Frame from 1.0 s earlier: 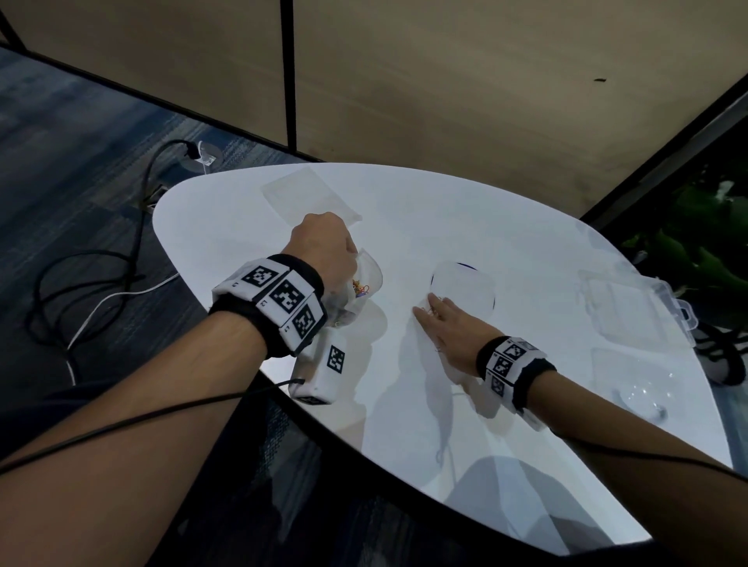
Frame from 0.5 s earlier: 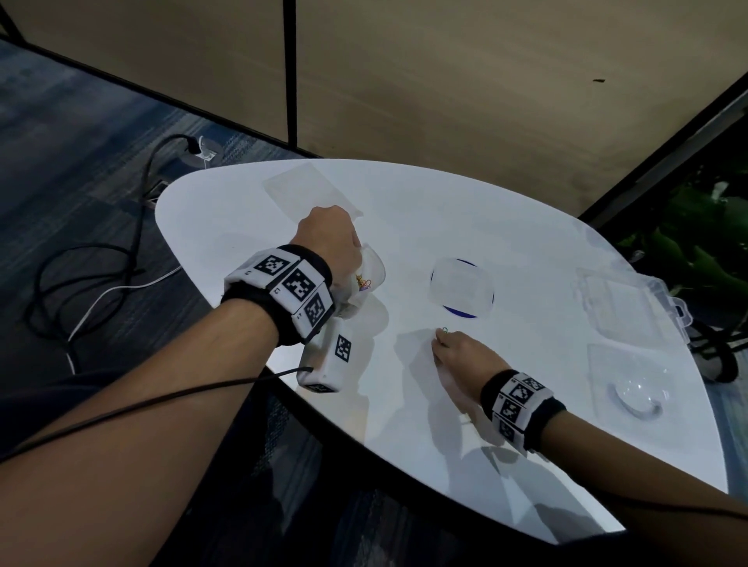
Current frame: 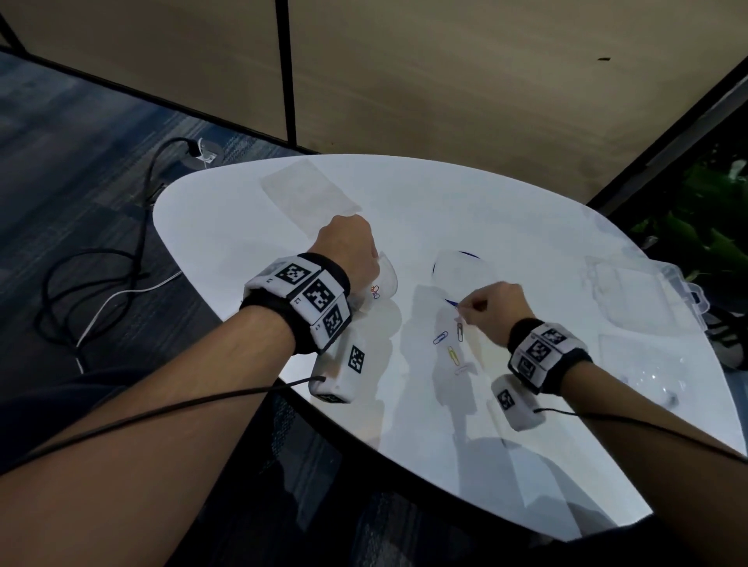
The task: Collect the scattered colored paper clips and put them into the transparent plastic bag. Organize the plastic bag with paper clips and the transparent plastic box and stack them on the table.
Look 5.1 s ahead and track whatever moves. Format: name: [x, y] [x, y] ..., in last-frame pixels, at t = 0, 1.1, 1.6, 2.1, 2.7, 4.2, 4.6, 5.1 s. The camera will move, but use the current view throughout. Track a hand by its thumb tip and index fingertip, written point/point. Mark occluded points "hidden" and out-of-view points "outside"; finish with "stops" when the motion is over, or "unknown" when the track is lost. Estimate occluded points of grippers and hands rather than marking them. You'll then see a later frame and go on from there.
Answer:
transparent plastic bag with paper clips: [375, 284] [377, 295] [388, 301] [394, 300] [394, 300] [396, 317] [401, 286] [417, 262]
loose colored paper clips: [452, 344] hidden hidden [465, 359] [468, 357] hidden hidden hidden
left hand: [367, 254]/[370, 254] [363, 261]/[375, 262] [375, 264]/[381, 264] [380, 264]/[389, 267] [378, 268]/[387, 271] [383, 278]/[384, 292] [362, 244]/[368, 253] [327, 257]/[328, 255]
right hand: [464, 308]/[463, 315] [461, 373]/[435, 332] [478, 393]/[471, 389] [466, 358]/[468, 359] [468, 352]/[468, 349] [398, 277]/[399, 281] [461, 278]/[459, 273] [603, 322]/[614, 305]

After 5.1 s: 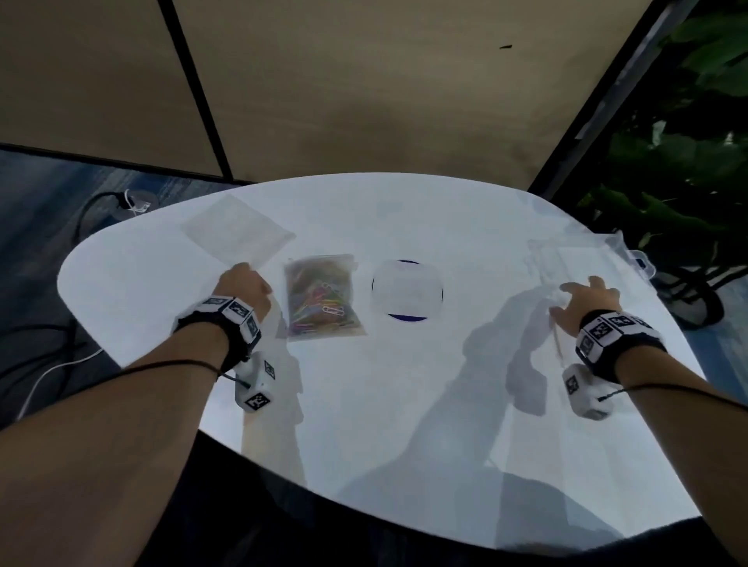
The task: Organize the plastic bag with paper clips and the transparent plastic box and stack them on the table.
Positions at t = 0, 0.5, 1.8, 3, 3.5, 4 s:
empty flat plastic bag: [236, 231] [227, 252] [465, 318] hidden hidden hidden
transparent plastic box: [587, 264] [515, 281] [428, 323] stops
transparent domed box lid: [611, 357] [611, 357] [593, 359] [436, 288] [424, 304] [432, 318]
left hand: [258, 294]/[261, 290] [257, 283]/[251, 280] [444, 327]/[432, 330] [367, 270]/[377, 270] [387, 310]/[365, 285] [399, 317]/[380, 309]
right hand: [553, 308]/[562, 288] [490, 328]/[480, 306] [572, 369]/[640, 357] [479, 294]/[472, 295] [470, 301]/[470, 279] [481, 332]/[485, 318]

